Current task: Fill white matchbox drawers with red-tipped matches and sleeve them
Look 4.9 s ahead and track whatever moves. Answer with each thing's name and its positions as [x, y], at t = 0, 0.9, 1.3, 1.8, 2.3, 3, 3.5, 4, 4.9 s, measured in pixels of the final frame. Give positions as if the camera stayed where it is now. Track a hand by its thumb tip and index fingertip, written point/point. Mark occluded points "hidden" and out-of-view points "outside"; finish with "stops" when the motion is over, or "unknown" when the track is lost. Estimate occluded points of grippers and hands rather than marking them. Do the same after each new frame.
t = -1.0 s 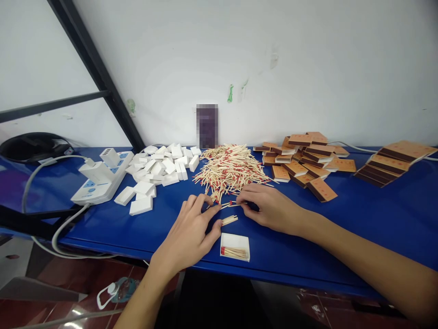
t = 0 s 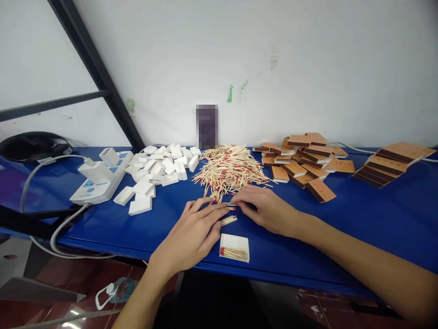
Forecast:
left hand: [219, 223]/[233, 211] [216, 217]/[225, 204] [217, 220]/[225, 205] [217, 219]/[225, 207] [221, 225]/[233, 214] [223, 224]/[230, 211] [220, 221]/[227, 213] [196, 206]/[202, 208] [209, 210]/[215, 203]
right hand: [239, 203]/[231, 207] [241, 208]/[226, 214] [239, 211]/[227, 215] [241, 205]/[230, 208] [249, 202]/[238, 205] [238, 204]/[236, 206] [229, 207]/[225, 211] [226, 213]/[216, 211] [230, 216]/[221, 217]

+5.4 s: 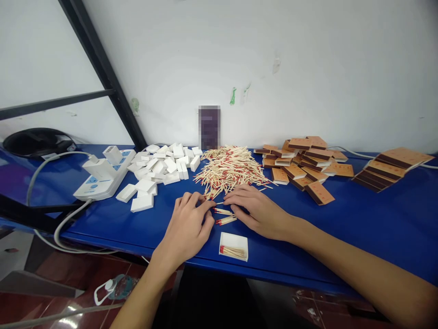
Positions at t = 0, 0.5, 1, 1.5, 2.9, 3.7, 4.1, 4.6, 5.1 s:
left hand: [209, 211]/[217, 205] [210, 212]/[219, 210] [211, 215]/[221, 216] [211, 216]/[219, 218] [221, 236]/[225, 213] [204, 215]/[211, 220] [208, 213]/[214, 217] stops
right hand: [232, 207]/[220, 209] [235, 207]/[222, 209] [232, 205]/[227, 208] [227, 207]/[224, 213] [229, 221]/[223, 220] [236, 210]/[224, 211] [237, 213]/[224, 215] stops

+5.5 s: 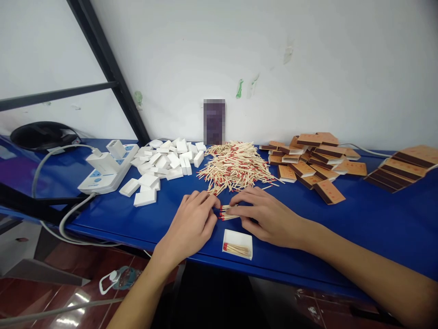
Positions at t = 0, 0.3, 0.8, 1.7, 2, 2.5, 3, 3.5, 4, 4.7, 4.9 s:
white matchbox drawer: [237, 244] [237, 244] [237, 244] [240, 230] [236, 236] [232, 247] [234, 245] [228, 245] [227, 239] stops
bundle of red-tipped matches: [229, 213] [229, 212] [229, 212] [228, 210] [238, 222] [238, 222] [237, 219] [236, 218] [236, 214] stops
left hand: [211, 209]/[219, 213] [211, 210]/[219, 213] [211, 209]/[219, 212] [235, 236]/[243, 220] [228, 238]/[235, 232] [239, 267]/[235, 238] [236, 263]/[237, 235] [221, 258]/[223, 240] [229, 258]/[223, 234] [229, 212]/[230, 217] [224, 213]/[228, 217]
right hand: [241, 215]/[226, 218] [242, 214]/[227, 218] [242, 217]/[225, 221] [234, 213]/[230, 215] [234, 212]/[232, 217] [237, 211]/[235, 215] [239, 219]/[240, 218] [231, 223]/[235, 216] [242, 219]/[248, 221] [243, 217]/[250, 215] [243, 218]/[250, 215]

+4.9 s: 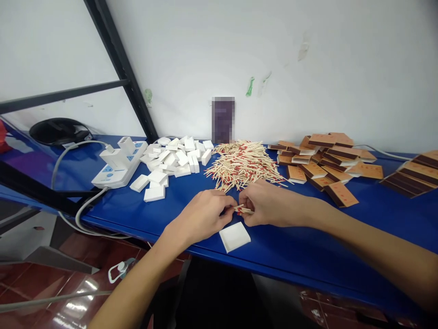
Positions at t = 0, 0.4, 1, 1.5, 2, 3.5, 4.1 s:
white matchbox drawer: [235, 238] [235, 238] [234, 232] [237, 225] [238, 226] stops
bundle of red-tipped matches: [243, 210] [243, 210] [247, 221] [240, 223] [241, 223] [241, 227] [238, 229]
small bunch of red-tipped matches: hidden hidden hidden hidden hidden [244, 211] [255, 214]
left hand: [231, 211]/[235, 215] [230, 222]/[238, 225] [233, 243]/[232, 216] [239, 237]/[238, 216] [239, 237]/[242, 218] [240, 237]/[239, 224] [240, 241]/[236, 227]
right hand: [250, 216]/[258, 213] [251, 217]/[257, 215] [255, 231]/[264, 229] [243, 226]/[253, 230] [284, 217]/[273, 215] [249, 213]/[251, 214] [266, 220]/[265, 216]

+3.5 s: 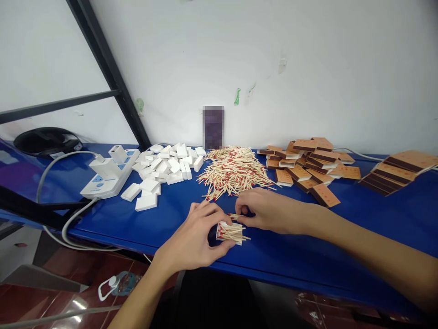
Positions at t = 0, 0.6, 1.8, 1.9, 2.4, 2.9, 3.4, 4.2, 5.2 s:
small bunch of red-tipped matches: [236, 217] [246, 219] [254, 220] [253, 218] [232, 223] hidden hidden hidden hidden
left hand: [233, 243]/[231, 230] [232, 247]/[229, 233] [229, 242]/[232, 227] [229, 243]/[232, 224] [231, 242]/[220, 220] [233, 243]/[232, 226] [234, 243]/[235, 225] [231, 238]/[235, 224] [229, 234]/[230, 214]
right hand: [241, 218]/[243, 219] [258, 225]/[256, 221] [266, 223]/[266, 224] [265, 220]/[266, 221] [237, 225]/[235, 231] [247, 228]/[235, 219] [238, 220]/[240, 227] [237, 224]/[246, 231] [240, 242]/[253, 238]

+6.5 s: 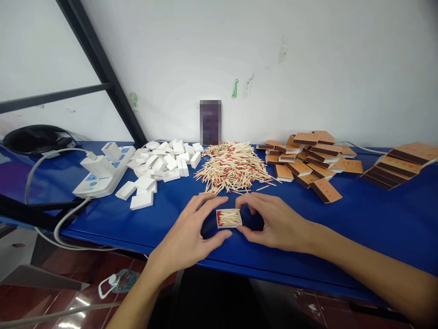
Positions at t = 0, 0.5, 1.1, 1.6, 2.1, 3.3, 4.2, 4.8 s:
white matchbox drawer: [229, 218] [230, 224] [230, 221] [230, 222] [230, 223] [234, 231] [236, 237] [236, 237]
bundle of red-tipped matches: [229, 218] [230, 224] [230, 223] [231, 222] [231, 222] [234, 231] [236, 237] [236, 237]
left hand: [227, 231]/[229, 201] [224, 232]/[230, 218] [226, 229]/[230, 224] [222, 228]/[238, 224] [221, 230]/[233, 231] [216, 211]/[211, 227] [233, 251]/[232, 229] [238, 256]/[236, 210]
right hand: [242, 228]/[237, 215] [244, 229]/[240, 216] [242, 228]/[235, 222] [240, 231]/[239, 224] [242, 229]/[236, 217] [247, 203]/[239, 202] [247, 203]/[238, 201] [254, 194]/[254, 196]

